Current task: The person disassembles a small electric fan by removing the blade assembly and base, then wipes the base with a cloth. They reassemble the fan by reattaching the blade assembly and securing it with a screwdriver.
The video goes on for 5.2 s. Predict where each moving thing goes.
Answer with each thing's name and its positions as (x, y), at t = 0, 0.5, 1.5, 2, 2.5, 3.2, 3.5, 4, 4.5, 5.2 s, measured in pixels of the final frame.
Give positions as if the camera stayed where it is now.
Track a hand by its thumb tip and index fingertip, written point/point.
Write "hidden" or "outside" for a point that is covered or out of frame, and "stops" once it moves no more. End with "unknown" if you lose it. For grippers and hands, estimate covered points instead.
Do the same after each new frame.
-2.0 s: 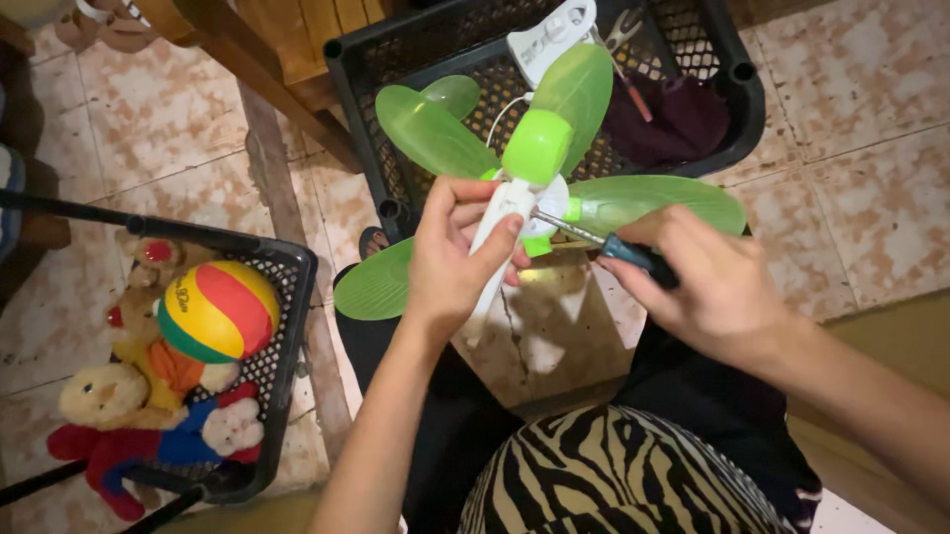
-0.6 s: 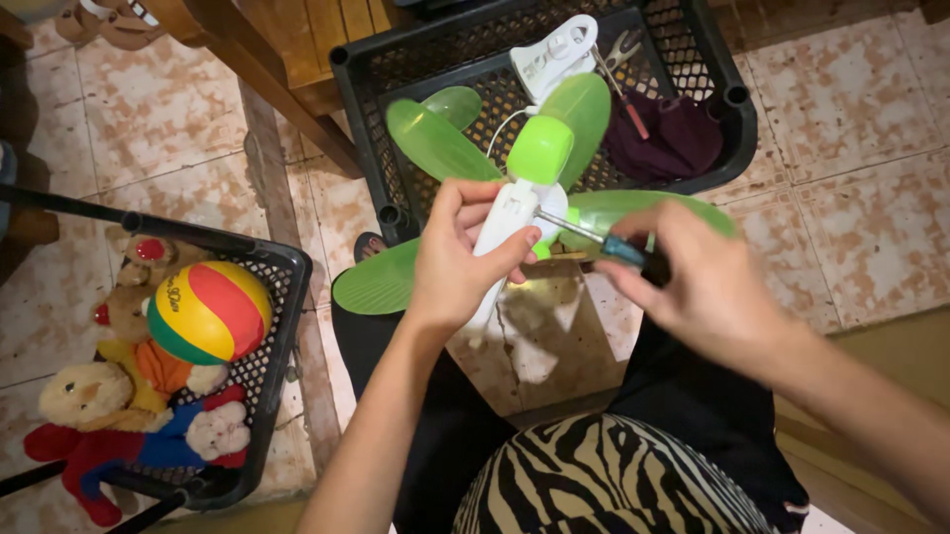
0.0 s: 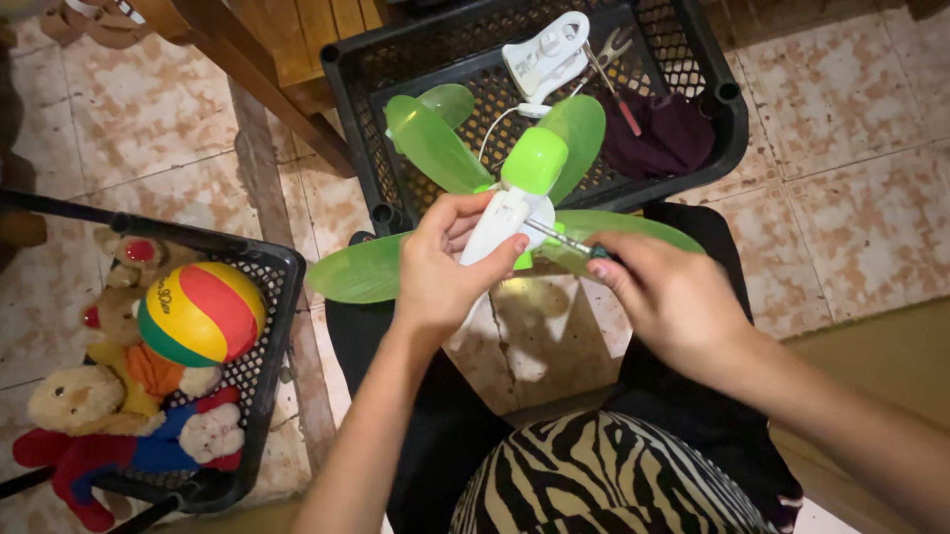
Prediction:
small green and white fan: (525, 215) (527, 223) (517, 155) (491, 161) (493, 166) (462, 174) (459, 132) (511, 119) (663, 187) (659, 171)
teal-handled screwdriver: (591, 251) (572, 250) (573, 258) (567, 229) (576, 234) (542, 269) (559, 274) (715, 234) (805, 148) (749, 121)
left hand: (522, 243)/(499, 201) (518, 245)/(498, 206) (446, 160)/(462, 153) (420, 128)/(443, 133) (435, 125)/(458, 139) (460, 167)/(463, 171) (458, 138)/(458, 134) (516, 198)/(507, 165) (595, 290)/(617, 245) (585, 216)/(562, 193)
right hand: (597, 262)/(599, 242) (576, 259)/(574, 248) (554, 280)/(545, 255) (539, 250)/(525, 230) (532, 265)/(532, 221) (520, 285)/(511, 262) (537, 301)/(528, 289) (671, 230)/(677, 207) (719, 183)/(737, 71) (688, 157)/(692, 82)

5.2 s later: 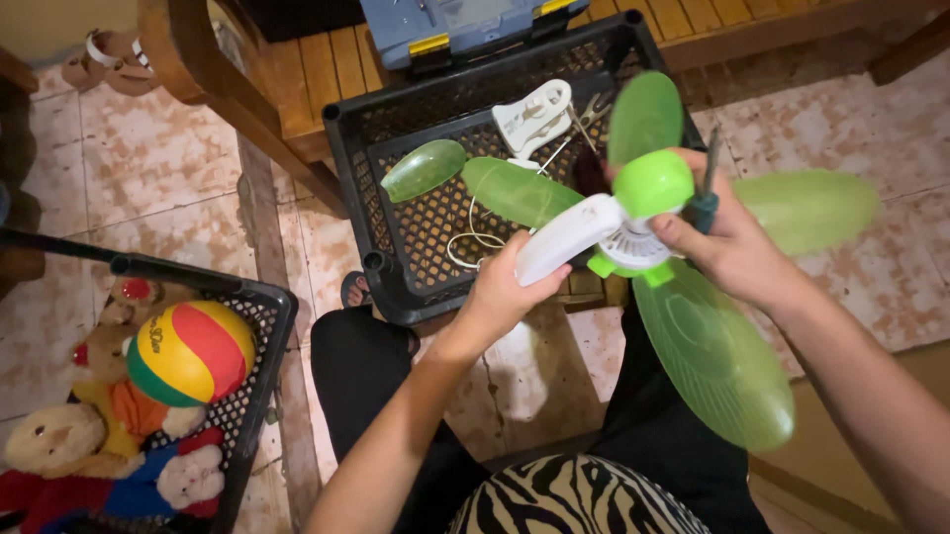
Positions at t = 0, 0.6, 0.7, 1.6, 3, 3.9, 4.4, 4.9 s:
small green and white fan: (631, 234) (683, 188) (705, 164) (772, 195) (776, 299) (747, 282) (734, 270) (675, 267)
teal-handled screwdriver: (705, 196) (705, 179) (734, 152) (826, 204) (882, 302) (839, 315) (828, 263) (730, 234)
white clip-on fan base: (533, 119) (533, 119) (533, 119) (533, 119) (414, 265) (427, 265) (442, 261) (447, 255)
left hand: (565, 272)/(546, 249) (592, 256)/(573, 217) (584, 246)/(565, 183) (546, 160)/(519, 101) (388, 284)/(351, 235) (411, 248)/(379, 225) (439, 252)/(396, 208) (412, 235)/(392, 219)
right hand: (654, 224)/(656, 160) (686, 207)/(656, 135) (695, 187)/(677, 113) (782, 222)/(797, 141) (793, 304)/(843, 222) (764, 295)/(811, 208) (753, 273)/(789, 184) (675, 252)/(687, 173)

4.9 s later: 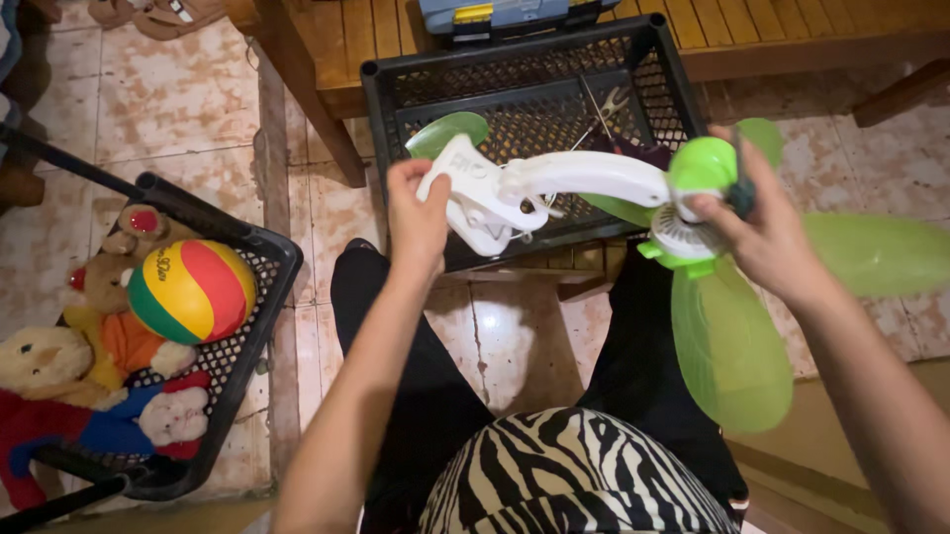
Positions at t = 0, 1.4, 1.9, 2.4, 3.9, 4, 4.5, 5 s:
small green and white fan: (689, 215) (686, 154) (701, 154) (696, 170) (664, 185) (669, 185) (696, 185) (714, 183)
teal-handled screwdriver: (741, 185) (695, 101) (725, 99) (724, 118) (686, 134) (691, 134) (731, 137) (734, 141)
white clip-on fan base: (478, 196) (482, 209) (470, 176) (450, 168) (469, 184) (470, 186) (493, 195) (505, 208)
left hand: (445, 175)/(427, 161) (438, 206)/(431, 198) (444, 217)/(421, 189) (468, 206)/(432, 187) (517, 224)/(466, 189) (512, 225)/(464, 188) (441, 186)/(458, 169) (475, 178)/(489, 177)
right hand: (692, 200)/(708, 132) (658, 131)/(665, 51) (684, 130)/(700, 46) (681, 147)/(701, 66) (648, 158)/(672, 82) (650, 161)/(673, 83) (685, 169)/(704, 83) (693, 170)/(700, 89)

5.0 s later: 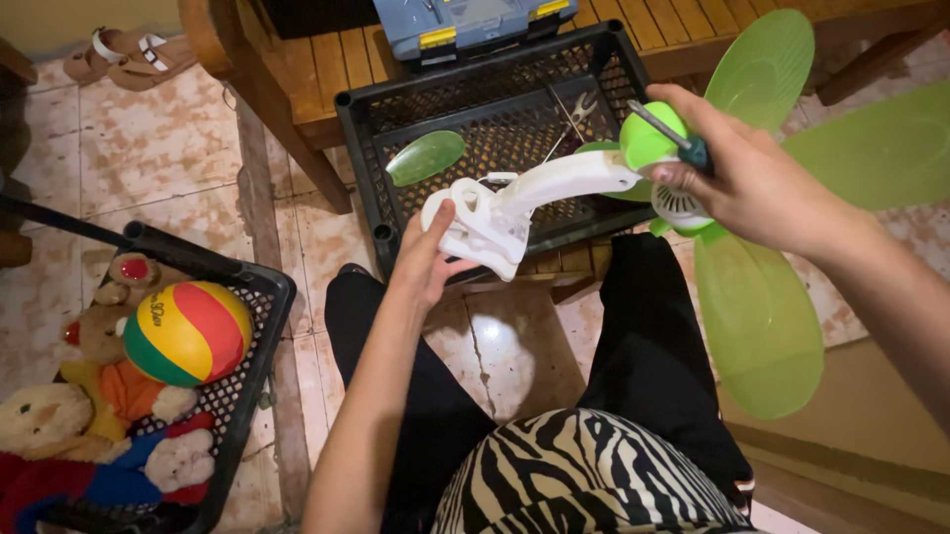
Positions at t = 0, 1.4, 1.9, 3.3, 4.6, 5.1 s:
small green and white fan: (671, 185) (652, 183) (653, 191) (662, 178) (641, 178) (665, 162)
teal-handled screwdriver: (684, 144) (656, 139) (659, 142) (676, 153) (627, 159) (662, 117)
white clip-on fan base: (479, 227) (476, 225) (450, 210) (480, 263) (494, 260) (465, 210)
left hand: (445, 201)/(461, 197) (450, 219)/(444, 208) (436, 216)/(436, 204) (429, 225)/(473, 230) (474, 236)/(489, 238) (456, 224)/(451, 214)
right hand: (649, 175)/(646, 97) (628, 172)/(631, 92) (628, 166)/(639, 93) (655, 187)/(630, 96) (631, 183)/(596, 107) (644, 156)/(647, 67)

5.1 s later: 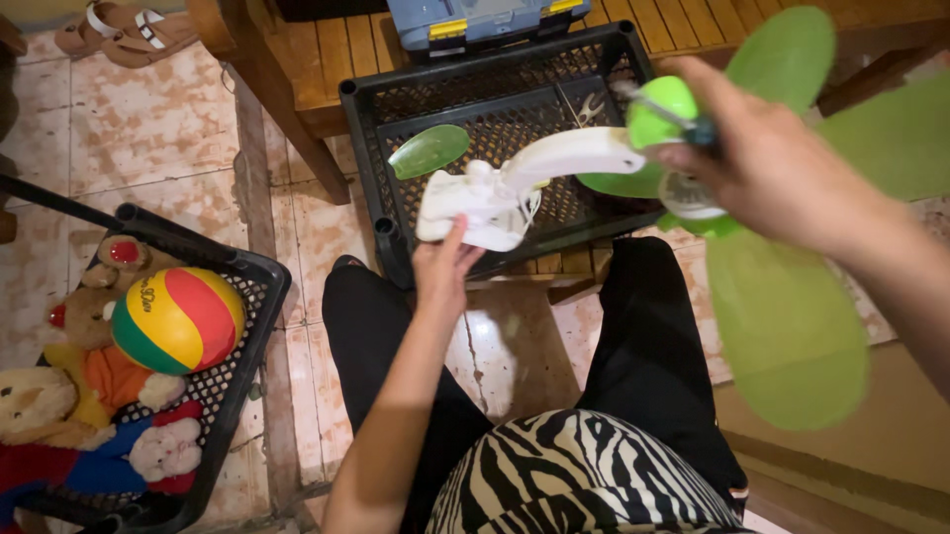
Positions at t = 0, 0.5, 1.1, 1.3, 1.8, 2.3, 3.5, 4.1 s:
small green and white fan: (683, 171) (703, 194) (648, 198) (620, 193) (550, 157) stops
teal-handled screwdriver: (687, 126) (766, 214) (695, 187) (663, 182) (578, 152) (563, 184) (491, 249) (491, 249)
white clip-on fan base: (472, 208) (468, 241) (459, 245) (440, 231) (357, 241) (335, 260) (402, 264) (496, 316)
maroon cloth: hidden hidden hidden hidden hidden (639, 202) (814, 100) (519, 248)
left hand: (463, 221)/(457, 211) (469, 194)/(485, 214) (474, 198)/(484, 214) (427, 184)/(443, 190) (320, 254)/(312, 233) (291, 253)/(300, 237) (358, 270)/(381, 253) (463, 277)/(479, 268)
right hand: (662, 163)/(670, 75) (732, 214)/(737, 122) (675, 202)/(675, 125) (638, 197)/(637, 128) (558, 169)/(559, 120) (566, 190)/(554, 171) (926, 107)/(912, 77) (577, 189)/(556, 177)

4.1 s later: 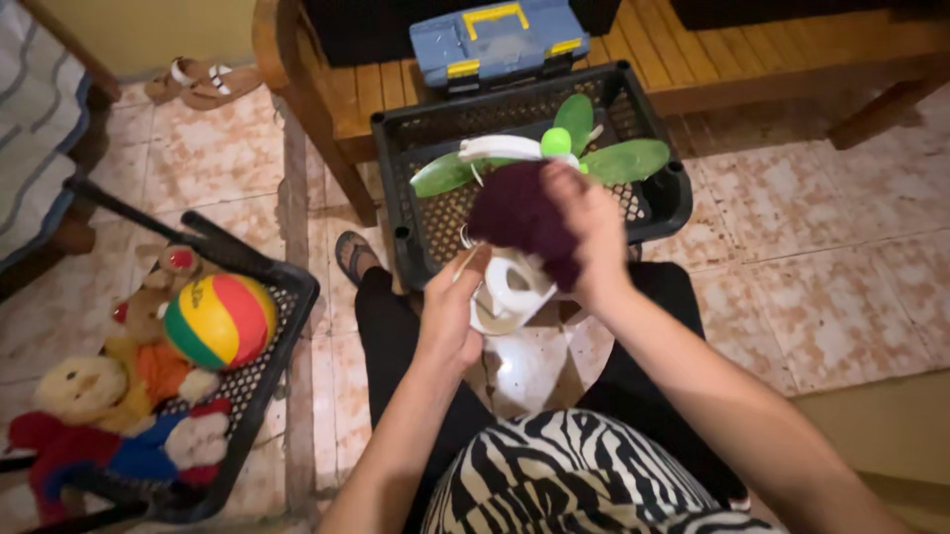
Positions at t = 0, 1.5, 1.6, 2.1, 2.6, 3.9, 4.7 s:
white clip-on fan base: (509, 291) (520, 262) (513, 246) (509, 253) (523, 202) (515, 218) (516, 249)
maroon cloth: (522, 215) (591, 239) (562, 261) (553, 240) (560, 273) (563, 225) (553, 265)
left hand: (481, 254)/(496, 249) (489, 241)/(497, 226) (477, 233)/(488, 220) (484, 236)/(490, 221) (479, 202)/(481, 188) (529, 246)/(492, 184) (534, 259)/(508, 207)
right hand: (573, 169)/(558, 162) (598, 237)/(596, 206) (566, 284)/(555, 246) (579, 281)/(539, 254) (553, 250)/(558, 211) (551, 284)/(563, 222) (546, 288)/(547, 234)

